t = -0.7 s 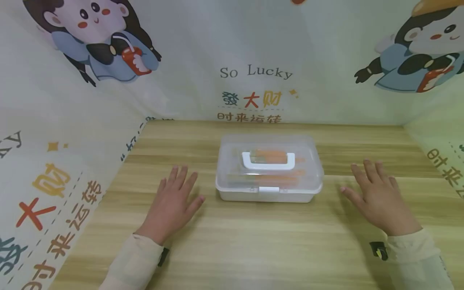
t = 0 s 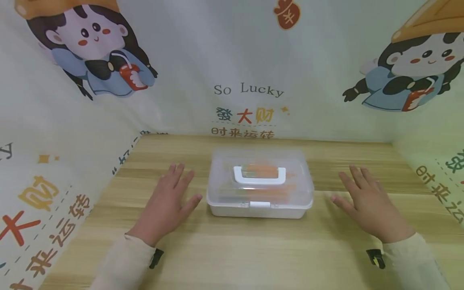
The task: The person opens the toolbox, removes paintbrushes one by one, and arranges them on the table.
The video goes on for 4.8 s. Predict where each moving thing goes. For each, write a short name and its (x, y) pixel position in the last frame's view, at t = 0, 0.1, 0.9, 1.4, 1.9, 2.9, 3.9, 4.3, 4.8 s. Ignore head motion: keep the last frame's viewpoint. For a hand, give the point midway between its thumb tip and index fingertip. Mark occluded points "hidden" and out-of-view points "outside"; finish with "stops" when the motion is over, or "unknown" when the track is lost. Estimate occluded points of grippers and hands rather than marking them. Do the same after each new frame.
left hand: (195, 180) (195, 180) (227, 184) (242, 190) (243, 193) stops
right hand: (324, 180) (324, 180) (292, 176) (265, 185) (261, 191) (258, 195) stops

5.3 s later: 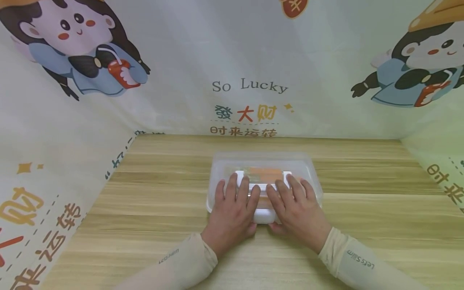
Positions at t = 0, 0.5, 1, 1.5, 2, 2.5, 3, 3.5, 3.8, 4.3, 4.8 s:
left hand: (248, 199) (248, 200) (250, 205) (232, 195) (228, 192) (232, 191) (237, 193) (236, 188) (235, 184) (223, 176) (213, 182)
right hand: (262, 200) (262, 202) (260, 203) (285, 186) (288, 189) (289, 186) (291, 182) (289, 184) (288, 187) (292, 180) (289, 172)

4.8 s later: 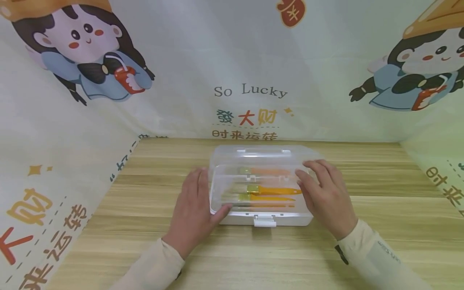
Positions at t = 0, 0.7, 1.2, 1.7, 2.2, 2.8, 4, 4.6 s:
left hand: (215, 183) (215, 195) stops
right hand: (289, 173) (289, 157) (289, 144) (282, 145) (274, 143) (273, 145) (263, 165) (264, 156)

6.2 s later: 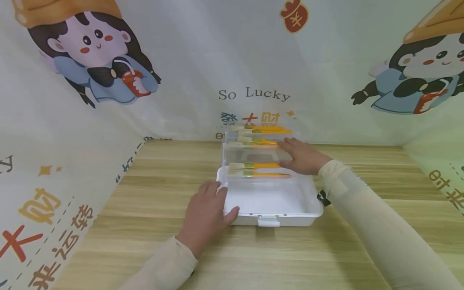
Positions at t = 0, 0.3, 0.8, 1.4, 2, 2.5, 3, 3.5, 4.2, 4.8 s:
wide orange-handled paintbrush: (261, 166) (261, 166) (261, 166) (261, 166) (260, 166) (260, 165) (261, 161) (274, 157) (309, 158) (349, 168)
left hand: (228, 197) (246, 203) (246, 206) stops
right hand: (270, 152) (270, 152) (267, 158) (255, 165) (250, 166) (250, 165) (251, 161) (263, 157) (297, 159) (331, 168)

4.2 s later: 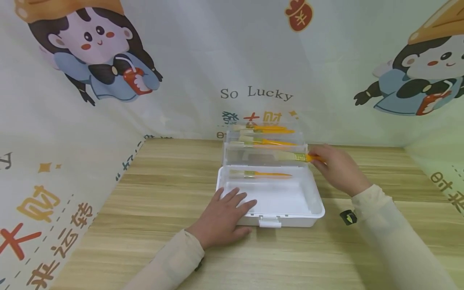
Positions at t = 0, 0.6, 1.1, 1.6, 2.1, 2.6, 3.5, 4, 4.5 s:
wide orange-handled paintbrush: (311, 158) (351, 169) (351, 172) (345, 167) (343, 169) stops
right hand: (299, 159) (333, 168) (335, 172) (331, 166) (329, 167) (323, 158) (256, 166) (249, 168) (248, 170)

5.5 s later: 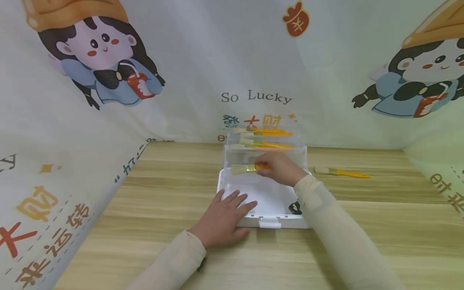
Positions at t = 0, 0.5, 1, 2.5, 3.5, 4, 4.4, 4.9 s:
orange-handled paintbrush: (262, 168) (280, 154) (321, 157) (347, 185) (363, 186) stops
right hand: (249, 167) (265, 156) (303, 157) (325, 175) (260, 143) (255, 145) stops

